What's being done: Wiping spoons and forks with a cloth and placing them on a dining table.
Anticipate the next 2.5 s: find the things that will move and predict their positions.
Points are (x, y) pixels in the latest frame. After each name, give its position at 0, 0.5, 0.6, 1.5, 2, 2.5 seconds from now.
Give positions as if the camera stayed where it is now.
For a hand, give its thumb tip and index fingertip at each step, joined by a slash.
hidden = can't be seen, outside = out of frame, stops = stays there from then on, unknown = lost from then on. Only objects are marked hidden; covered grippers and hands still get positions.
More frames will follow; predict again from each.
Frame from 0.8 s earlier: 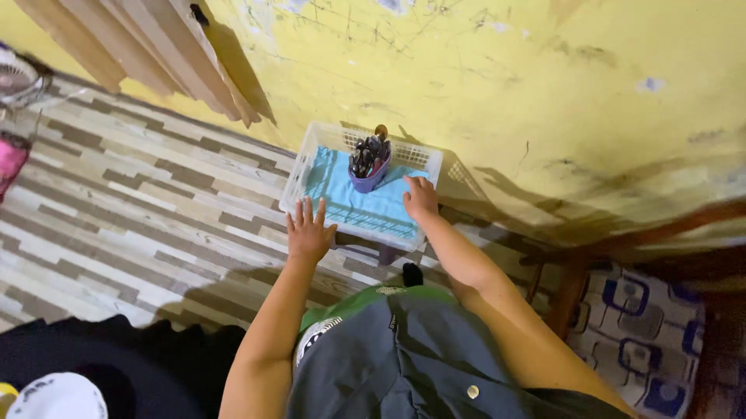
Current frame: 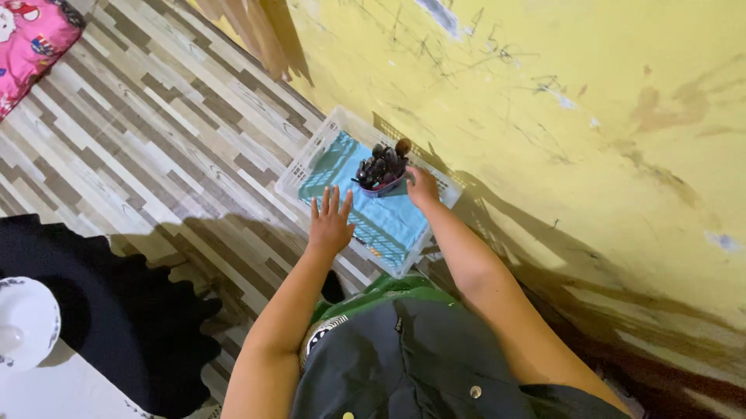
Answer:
metal spoon: hidden hidden hidden (402, 163) (385, 190) (384, 195)
left hand: (353, 226)/(350, 193) (353, 231)/(349, 198) (352, 232)/(347, 199) (355, 219)/(341, 193) (367, 213)/(371, 216) (367, 220)/(370, 219)
right hand: (408, 179)/(406, 168) (393, 172)/(400, 166) (397, 170)/(401, 170) (423, 135)/(418, 136) (394, 140)/(394, 151) (400, 159)/(397, 156)

